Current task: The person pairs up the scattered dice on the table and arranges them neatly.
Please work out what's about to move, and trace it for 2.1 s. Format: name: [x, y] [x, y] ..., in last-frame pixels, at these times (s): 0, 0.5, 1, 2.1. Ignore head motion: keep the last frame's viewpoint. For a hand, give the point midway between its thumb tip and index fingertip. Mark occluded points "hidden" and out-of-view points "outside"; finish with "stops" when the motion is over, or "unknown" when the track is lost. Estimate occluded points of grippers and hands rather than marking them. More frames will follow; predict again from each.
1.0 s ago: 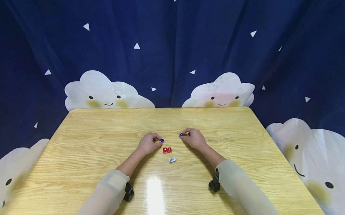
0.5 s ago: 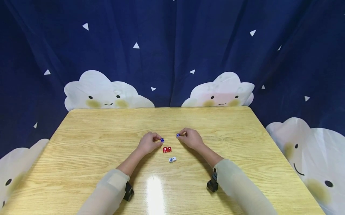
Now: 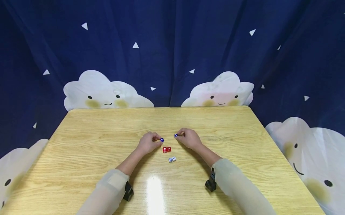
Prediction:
blue die: [176, 136] [171, 137] [168, 138] [165, 139]
right hand: [178, 136] [173, 138] [169, 139] [168, 140]

